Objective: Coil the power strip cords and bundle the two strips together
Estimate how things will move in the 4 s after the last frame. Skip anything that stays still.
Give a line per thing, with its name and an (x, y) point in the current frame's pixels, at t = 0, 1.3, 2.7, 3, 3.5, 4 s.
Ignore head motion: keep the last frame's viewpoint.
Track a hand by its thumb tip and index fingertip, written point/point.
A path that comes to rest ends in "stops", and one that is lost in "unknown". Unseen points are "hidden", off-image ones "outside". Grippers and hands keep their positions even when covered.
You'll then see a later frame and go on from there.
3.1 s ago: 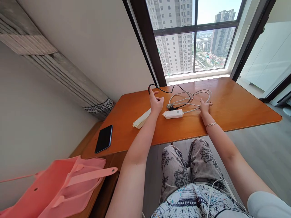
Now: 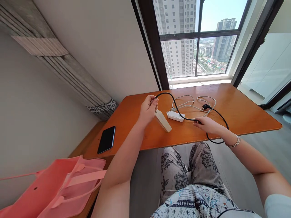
cream power strip with black cord: (163, 121) (153, 117) (171, 129) (175, 129) (177, 131) (172, 134)
left hand: (158, 98)/(155, 101) (134, 97)/(133, 101) (166, 107)/(165, 109) (176, 107)/(177, 108) (179, 108)/(185, 112) (186, 112)/(183, 118)
right hand: (194, 123)/(196, 126) (237, 87)/(247, 77) (187, 121)/(183, 117) (184, 121)/(184, 121) (180, 111)/(179, 105) (196, 115)/(194, 111)

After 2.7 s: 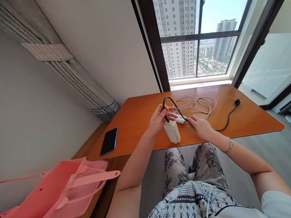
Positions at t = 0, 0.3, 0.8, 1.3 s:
cream power strip with black cord: (172, 131) (176, 131) (179, 133) (173, 136)
left hand: (167, 110)/(166, 111) (178, 110)/(178, 111) (180, 110)/(186, 114) (187, 114)/(184, 120)
right hand: (188, 123)/(184, 118) (185, 123)/(185, 123) (181, 113)/(180, 107) (197, 117)/(195, 113)

